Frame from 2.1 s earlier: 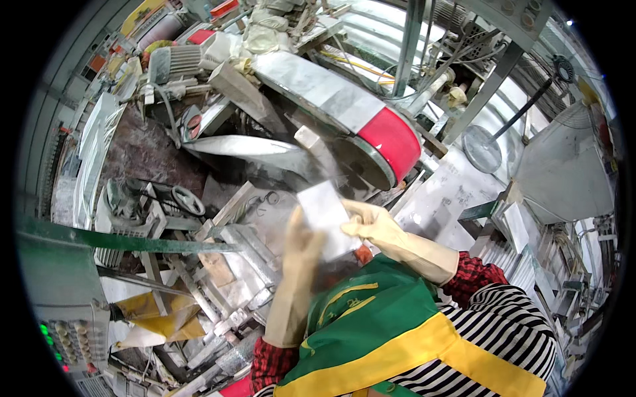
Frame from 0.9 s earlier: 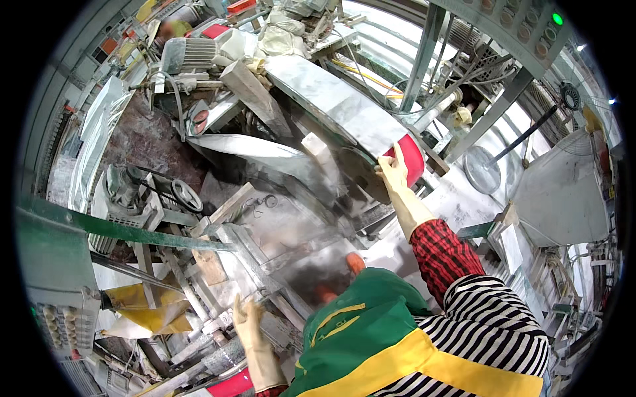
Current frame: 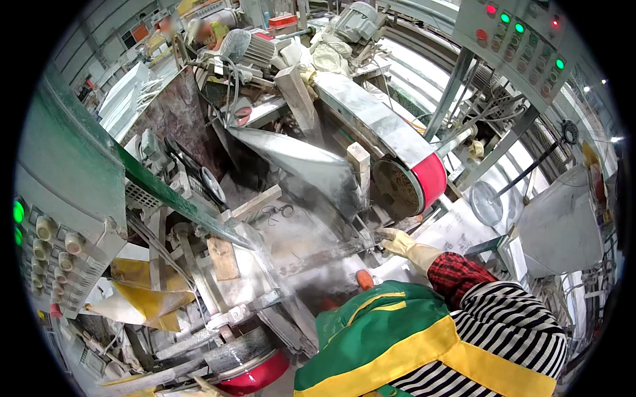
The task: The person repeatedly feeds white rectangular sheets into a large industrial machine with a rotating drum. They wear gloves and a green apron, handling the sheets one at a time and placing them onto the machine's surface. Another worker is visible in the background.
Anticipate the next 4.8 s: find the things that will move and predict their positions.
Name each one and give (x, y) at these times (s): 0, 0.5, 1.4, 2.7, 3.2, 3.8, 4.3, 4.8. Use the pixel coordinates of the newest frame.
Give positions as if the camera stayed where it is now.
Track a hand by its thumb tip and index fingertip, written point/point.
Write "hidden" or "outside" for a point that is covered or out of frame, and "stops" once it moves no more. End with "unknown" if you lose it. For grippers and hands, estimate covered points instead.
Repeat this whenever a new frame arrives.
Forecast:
white rectangular tile: hidden hidden (307, 270) (400, 228) (404, 217) (425, 163) (422, 157) (415, 149)
left hand: (188, 381)/(180, 390) (204, 376)/(197, 379) (315, 298)/(286, 278) (362, 241)/(360, 228) (375, 243)/(368, 235) (310, 282)/(298, 277) (311, 289)/(296, 285) (231, 319)/(219, 315)
right hand: (382, 244)/(377, 233) (383, 249)/(381, 240) (317, 280)/(307, 267) (387, 250)/(372, 227) (392, 237)/(379, 221) (409, 182)/(418, 170) (408, 172)/(421, 168) (406, 199)/(415, 184)

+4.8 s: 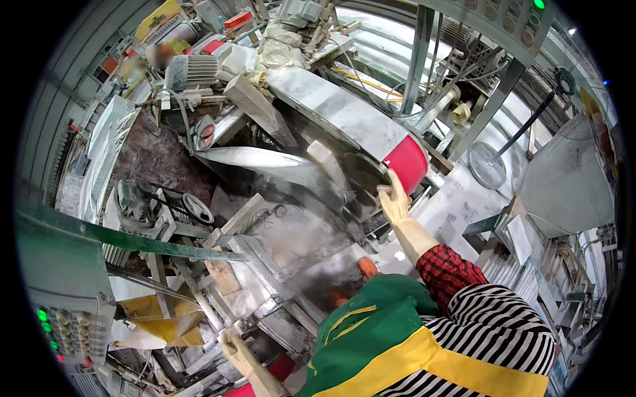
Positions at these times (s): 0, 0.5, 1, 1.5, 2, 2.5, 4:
white rectangular tile: hidden hidden hidden hidden hidden (273, 316) (292, 298)
left hand: (233, 335)/(224, 332) (236, 381)/(227, 383) (223, 389)/outside (216, 386)/(213, 394) (237, 389)/(233, 393) (293, 315)/(262, 303) (274, 275)/(277, 268)
right hand: (382, 190)/(390, 172) (403, 249)/(401, 239) (362, 257)/(355, 246) (379, 252)/(372, 243) (360, 265)/(352, 255) (301, 289)/(293, 279) (320, 292)/(304, 267)

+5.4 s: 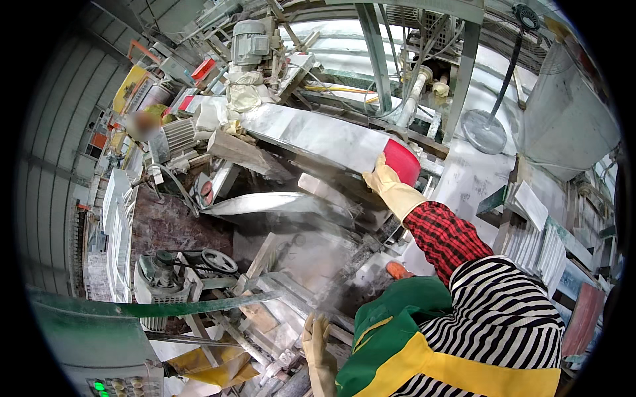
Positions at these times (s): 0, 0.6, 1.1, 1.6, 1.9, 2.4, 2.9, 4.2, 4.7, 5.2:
white rectangular tile: (370, 151) (338, 168) stops
white rectangular tile: hidden hidden hidden hidden hidden hidden hidden hidden (323, 291) (340, 284)
left hand: (318, 322)/(314, 316) outside outside outside outside outside outside (304, 386)/(287, 388) (328, 306)/(303, 296) (329, 290)/(332, 279)
right hand: (366, 170)/(378, 152) (400, 248)/(395, 233) (394, 256)/(386, 248) (400, 263)/(393, 253) (400, 265)/(395, 255) (398, 267)/(392, 260) (398, 270)/(393, 259) (361, 291)/(352, 281) (330, 292)/(318, 276) (342, 273)/(339, 260)

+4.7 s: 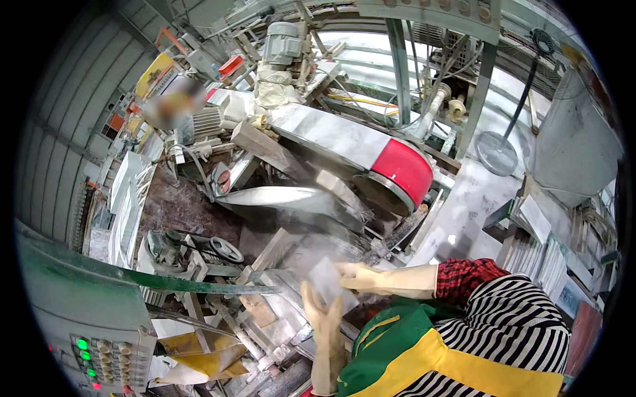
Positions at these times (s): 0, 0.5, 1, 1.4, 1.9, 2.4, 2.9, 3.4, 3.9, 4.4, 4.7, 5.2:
white rectangular tile: (331, 284) (347, 277) (341, 270) (356, 270) (381, 175) (385, 153) (378, 154) (373, 151) stops
white rectangular tile: hidden hidden hidden hidden hidden hidden hidden hidden hidden (282, 371) (321, 278) (352, 264)
left hand: (335, 297)/(310, 286) (338, 280)/(342, 272) (333, 276)/(332, 268) (327, 253)/(319, 245) (361, 289)/(350, 274) (329, 314)/(318, 307) (282, 350)/(277, 348) outside outside (292, 370)/(271, 369) (334, 294)/(309, 277) (352, 281)/(354, 273)
right hand: (338, 285)/(327, 269) (353, 264)/(350, 253) (363, 284)/(356, 262) (374, 279)/(362, 262) (389, 188)/(390, 174) (386, 164)/(392, 156) (395, 162)/(398, 151) (415, 251)/(412, 241) (394, 257)/(389, 248) (353, 297)/(344, 289) (328, 289)/(318, 274) (355, 240)/(351, 238)

